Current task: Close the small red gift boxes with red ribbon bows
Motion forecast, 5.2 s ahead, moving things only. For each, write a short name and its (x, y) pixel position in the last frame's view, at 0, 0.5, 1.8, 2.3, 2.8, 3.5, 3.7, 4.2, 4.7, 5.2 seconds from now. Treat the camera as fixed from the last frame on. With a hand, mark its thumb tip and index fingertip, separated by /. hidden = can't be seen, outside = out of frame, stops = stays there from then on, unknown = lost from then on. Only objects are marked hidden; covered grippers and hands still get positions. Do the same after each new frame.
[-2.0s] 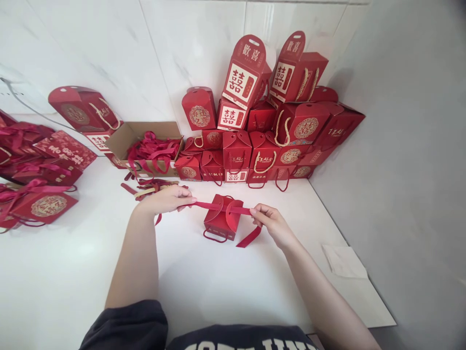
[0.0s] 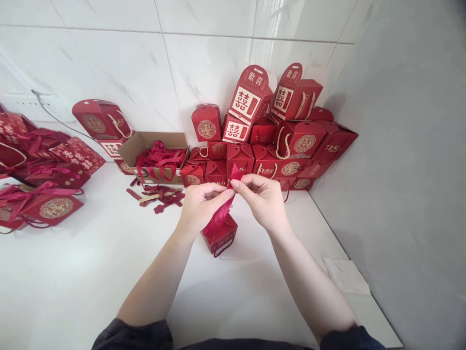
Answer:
small red gift box with cord handles: (220, 231) (220, 232) (227, 227) (229, 232) (230, 233) (229, 232) (229, 234) stops
red satin ribbon: (226, 199) (233, 193) (230, 195) (233, 203) (232, 216) (240, 215) (228, 224) (215, 235) (222, 229) (221, 234)
left hand: (235, 191)/(233, 194) (225, 228)/(230, 219) (229, 223)/(231, 221) (231, 227)/(233, 226) (232, 229)/(232, 231) (232, 220)/(233, 227) unknown
right hand: (234, 181)/(234, 188) (243, 171)/(247, 183) (230, 182)/(238, 195) (236, 188)/(235, 186) (235, 223)/(230, 217) (243, 216)/(246, 220) (189, 248)/(178, 248) (218, 214)/(219, 218) (234, 220)/(240, 219) (239, 244)/(235, 251)

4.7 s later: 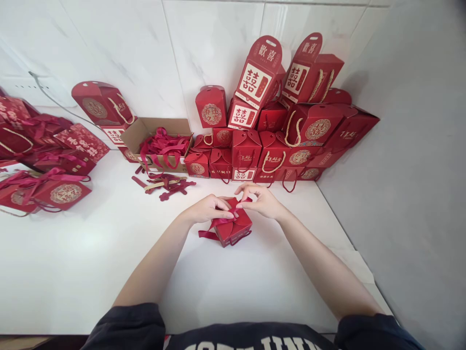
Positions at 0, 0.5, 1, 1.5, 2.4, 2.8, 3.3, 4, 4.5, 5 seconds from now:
red satin ribbon: (226, 217) (225, 221) (232, 219) (241, 222) (239, 221) stops
left hand: (233, 218)/(236, 220) (233, 218)/(236, 217) (233, 218)/(236, 220) (231, 212)/(235, 211) stops
right hand: (238, 208)/(244, 207) (244, 231)/(239, 237) (240, 208)/(232, 199) (240, 208)/(234, 208) (241, 209)/(238, 210) (244, 204)/(240, 206) (245, 208)/(236, 207) (251, 205)/(241, 203) (241, 210)/(233, 204) (245, 209)/(238, 206)

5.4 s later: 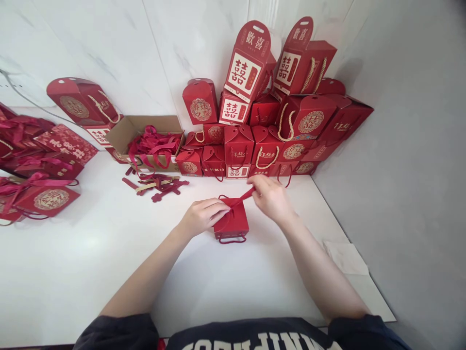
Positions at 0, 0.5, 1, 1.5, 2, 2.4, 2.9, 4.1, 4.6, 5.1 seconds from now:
small red gift box with cord handles: (231, 220) (231, 220) (231, 219) (230, 219) (229, 220) (227, 222) (227, 223) stops
red satin ribbon: (234, 202) (242, 209) (234, 204) (231, 209) (229, 213) (227, 216) (226, 216) (226, 217) (222, 219) (220, 219)
left hand: (224, 212)/(230, 211) (225, 212)/(231, 212) (225, 212)/(231, 211) (224, 211)/(217, 208) (220, 218)/(207, 224) (215, 214)/(207, 222) (208, 225)/(201, 229) (229, 219)/(233, 214) (230, 215)/(232, 216) (230, 215)/(222, 211)
right hand: (259, 190)/(248, 186) (246, 194)/(249, 214) (236, 199)/(239, 200) (243, 207)/(247, 203) (239, 203)/(250, 217) (243, 216)/(247, 219) (245, 213)/(255, 218) (241, 218)/(231, 218) (232, 218)/(221, 211) (230, 209)/(230, 212)

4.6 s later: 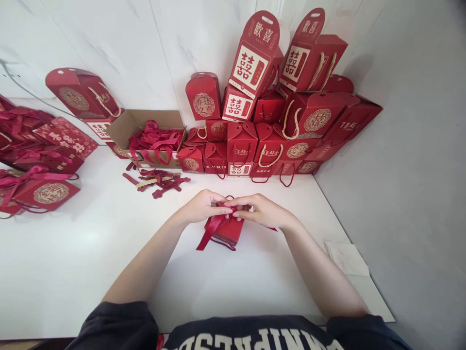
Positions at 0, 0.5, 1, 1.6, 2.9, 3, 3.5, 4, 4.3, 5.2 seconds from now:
left hand: (232, 213)/(233, 213) (233, 213)/(224, 209) (229, 211)/(223, 210) (230, 202)/(224, 207) (224, 214)/(227, 212) (224, 214)/(226, 214) (225, 212)/(222, 211) (225, 212)/(222, 215) (219, 214)/(214, 219) (218, 213)/(220, 213)
right hand: (234, 215)/(223, 209) (232, 207)/(232, 209) (231, 212)/(230, 211) (235, 213)/(229, 216) (238, 211)/(231, 210) (236, 208)/(229, 206) (234, 213)/(230, 212) (236, 213)/(234, 214) (246, 214)/(245, 214) (239, 214)/(239, 216)

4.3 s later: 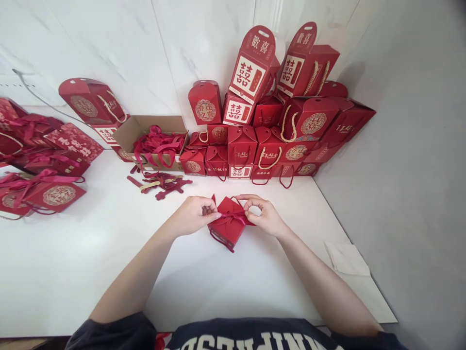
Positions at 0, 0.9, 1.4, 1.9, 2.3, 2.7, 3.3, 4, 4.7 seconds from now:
left hand: (220, 214)/(215, 219) (219, 213)/(221, 213) (227, 218)/(226, 221) (219, 218)/(216, 222) (219, 217)/(222, 214) (224, 221)/(220, 220) (229, 222)/(220, 227) (226, 232)/(217, 225) (219, 217)/(228, 216)
right hand: (246, 214)/(245, 214) (239, 213)/(239, 216) (241, 215)/(238, 219) (241, 217)/(235, 217) (241, 217)/(238, 218) (240, 217)/(244, 219) (237, 219)/(238, 222) (239, 221)/(242, 225) (240, 218)/(239, 219)

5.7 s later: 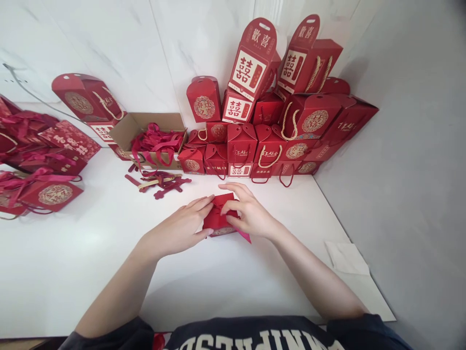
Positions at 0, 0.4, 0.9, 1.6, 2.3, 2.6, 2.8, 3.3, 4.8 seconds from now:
small red gift box with cord handles: (220, 216) (218, 217) (217, 216) (216, 219) (215, 219) (215, 223) (216, 226) (216, 227) (222, 214)
red satin ribbon: (218, 210) (217, 210) (218, 211) (217, 210) (219, 215) (218, 218) (218, 221) (218, 223) (224, 205)
left hand: (214, 230)/(221, 206) (210, 217)/(211, 212) (216, 217)/(209, 222) (211, 210)/(202, 219) (220, 218)/(199, 219) (220, 224)/(202, 221) (220, 230)/(205, 222) (219, 229)/(200, 224) (210, 201)/(203, 210)
right hand: (227, 216)/(223, 217) (235, 219)/(229, 224) (235, 220)/(228, 224) (237, 225)/(234, 230) (236, 219)/(247, 230) (252, 232)/(256, 235) (242, 211)/(236, 211) (228, 222)/(232, 225) (240, 203)/(245, 207)

